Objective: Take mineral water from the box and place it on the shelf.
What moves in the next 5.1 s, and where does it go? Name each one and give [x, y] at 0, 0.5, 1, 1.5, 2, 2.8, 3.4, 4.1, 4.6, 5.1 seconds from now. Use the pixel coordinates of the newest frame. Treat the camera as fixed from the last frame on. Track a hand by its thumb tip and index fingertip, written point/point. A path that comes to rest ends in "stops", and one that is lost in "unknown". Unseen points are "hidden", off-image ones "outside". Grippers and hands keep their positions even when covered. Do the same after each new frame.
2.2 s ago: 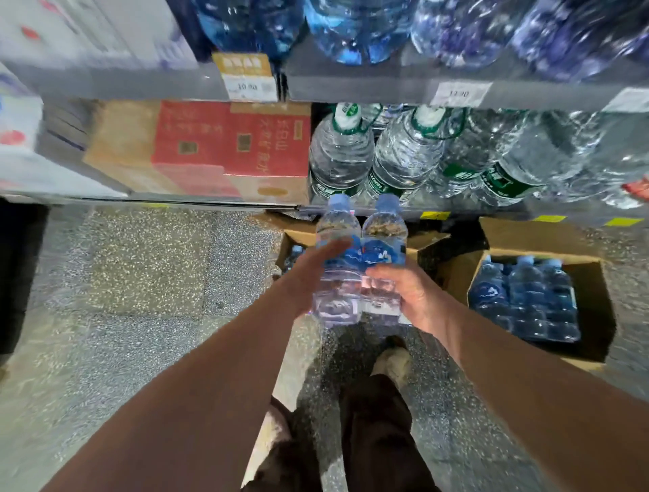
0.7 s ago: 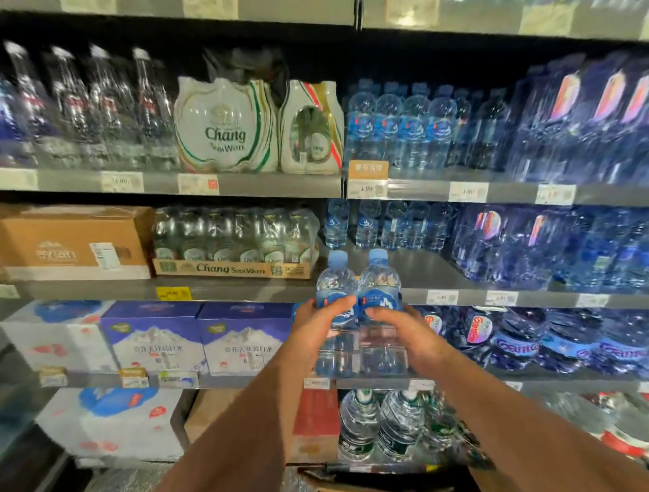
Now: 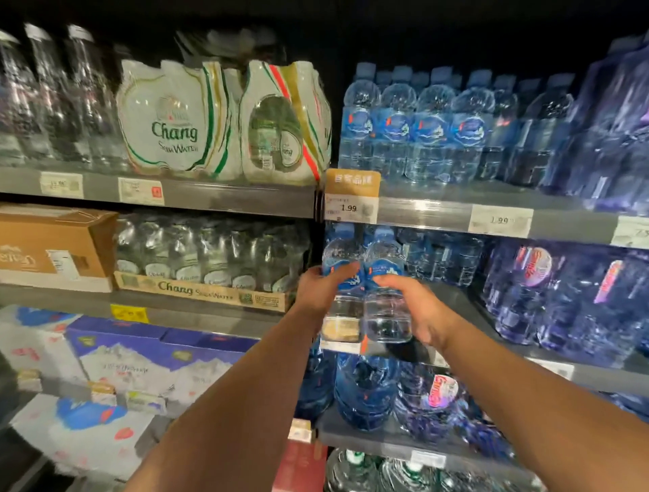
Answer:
small blue-label water bottle: [343, 284] [340, 267] [332, 268] [340, 262] [339, 253] [337, 252] [334, 256] stops
small blue-label water bottle: [385, 284] [376, 267] [366, 267] [371, 264] [368, 257] stops
left hand: [360, 263]/[350, 268] [356, 261]/[348, 255] [343, 270]/[338, 254] [356, 281]/[333, 256] [347, 271]/[330, 259] [341, 279]/[331, 273] [341, 345]/[336, 329] outside outside outside
right hand: [372, 279]/[371, 283] [364, 268]/[393, 255] [347, 282]/[372, 264] [352, 295]/[370, 278] [355, 291]/[368, 277] [375, 292]/[383, 293] [388, 348]/[395, 338] outside outside outside

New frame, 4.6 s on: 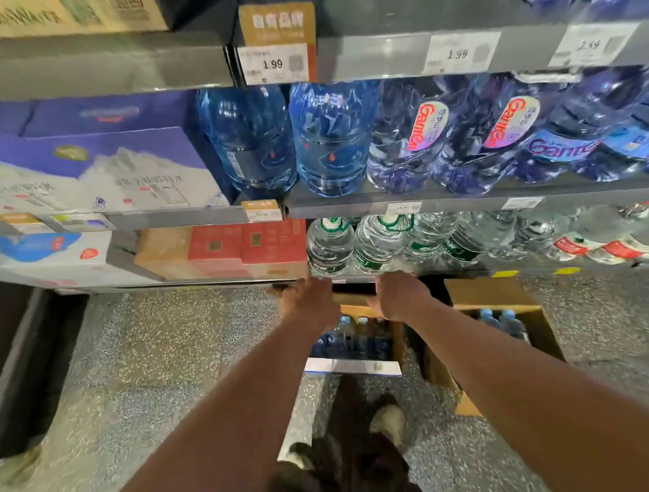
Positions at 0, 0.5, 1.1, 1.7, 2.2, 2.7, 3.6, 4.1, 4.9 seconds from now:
small blue-label water bottle: hidden hidden [319, 337] [321, 338] [325, 335] [326, 330] [206, 327] [158, 241] outside
small blue-label water bottle: hidden hidden [336, 336] [339, 337] [344, 335] [349, 326] [279, 336] [292, 305] outside
left hand: [329, 300]/[326, 286] [309, 327]/[310, 318] [319, 346]/[313, 346] [330, 347]/[316, 344] [336, 343]/[320, 341] [339, 337]/[322, 335] [250, 369]/[224, 307] [244, 336]/[167, 247] outside
right hand: [377, 300]/[382, 299] [350, 337]/[353, 343] [332, 352]/[344, 345] [332, 356]/[344, 348] [341, 355]/[345, 347] [341, 350]/[347, 345] [268, 366]/[281, 332] [259, 374]/[309, 268] outside

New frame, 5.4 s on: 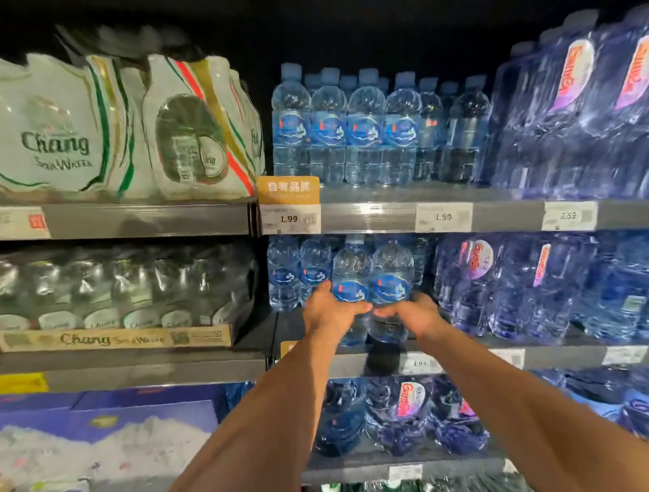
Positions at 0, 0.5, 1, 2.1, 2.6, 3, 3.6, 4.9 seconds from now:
small blue-label water bottle: [351, 288] [349, 288] [346, 284] [346, 275] stops
small blue-label water bottle: [390, 286] [383, 288] [379, 282] [377, 274] stops
left hand: [378, 307]/[347, 293] [365, 308]/[338, 290] [357, 309]/[328, 296] [353, 304]/[335, 299] [357, 365]/[339, 352] [336, 470]/[321, 444] outside outside
right hand: [377, 317]/[388, 302] [369, 321]/[384, 300] [369, 310]/[383, 303] [385, 312]/[389, 304] [398, 353]/[401, 340] [392, 461]/[393, 430] outside outside

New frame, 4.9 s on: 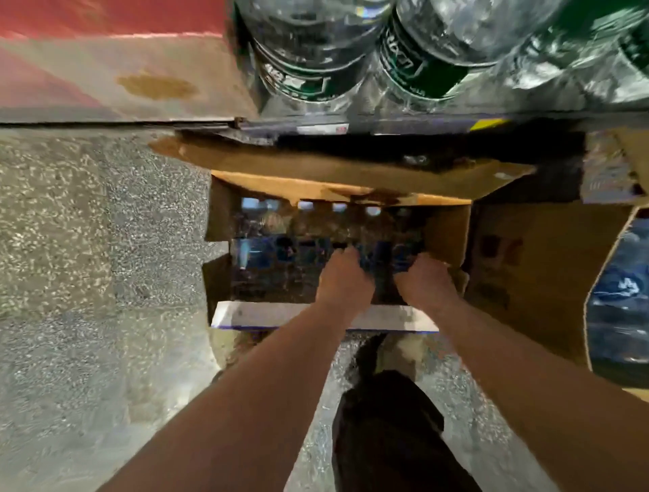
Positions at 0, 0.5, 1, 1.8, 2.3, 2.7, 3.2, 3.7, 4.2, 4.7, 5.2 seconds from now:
small blue-label water bottle: [373, 252] [372, 253] [364, 252] [361, 254] [357, 269] [266, 405] hidden hidden hidden hidden hidden
small blue-label water bottle: [405, 252] [404, 254] [400, 252] [402, 258] [439, 280] hidden hidden hidden hidden hidden hidden
left hand: [364, 269]/[356, 258] [379, 269]/[369, 260] [375, 264]/[352, 256] [375, 270]/[352, 261] [393, 281]/[331, 265] outside/[249, 355] unknown
right hand: [396, 274]/[409, 268] [396, 263]/[397, 268] [380, 272]/[396, 256] [382, 293]/[389, 272] [385, 335]/[396, 283] outside unknown

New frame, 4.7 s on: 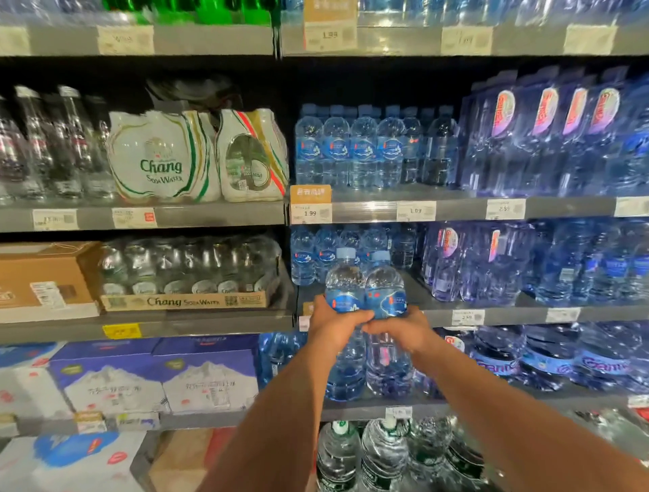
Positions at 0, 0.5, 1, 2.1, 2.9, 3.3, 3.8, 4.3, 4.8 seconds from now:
small blue-label water bottle: [346, 303] [376, 282] [370, 267] [382, 271] [388, 266] [388, 265] [418, 262] [420, 261] [419, 256]
small blue-label water bottle: [385, 305] [420, 278] [401, 264] [404, 259] [406, 253] [397, 250] stops
left hand: [372, 315]/[340, 300] [401, 286]/[367, 283] [392, 271]/[363, 266] [390, 292]/[365, 273] [394, 286]/[378, 278] [391, 278]/[379, 268] [405, 250]/[409, 264] [400, 256]/[413, 261] [404, 252]/[417, 257]
right hand: [362, 332]/[365, 313] [402, 293]/[410, 281] [387, 278]/[397, 268] [398, 293]/[404, 272] [396, 278]/[405, 275] [402, 279]/[401, 277] [434, 263]/[424, 262] [439, 264]/[430, 265] [441, 265]/[429, 266]

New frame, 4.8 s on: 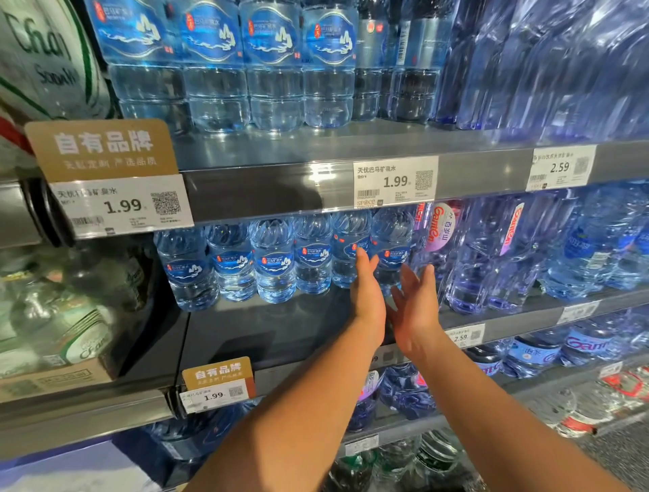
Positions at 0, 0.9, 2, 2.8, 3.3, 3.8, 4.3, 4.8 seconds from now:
left hand: [364, 247]/[383, 250] [348, 259]/[336, 270] outside outside outside outside outside outside
right hand: [424, 264]/[400, 261] [391, 264]/[382, 283] outside outside outside outside outside outside

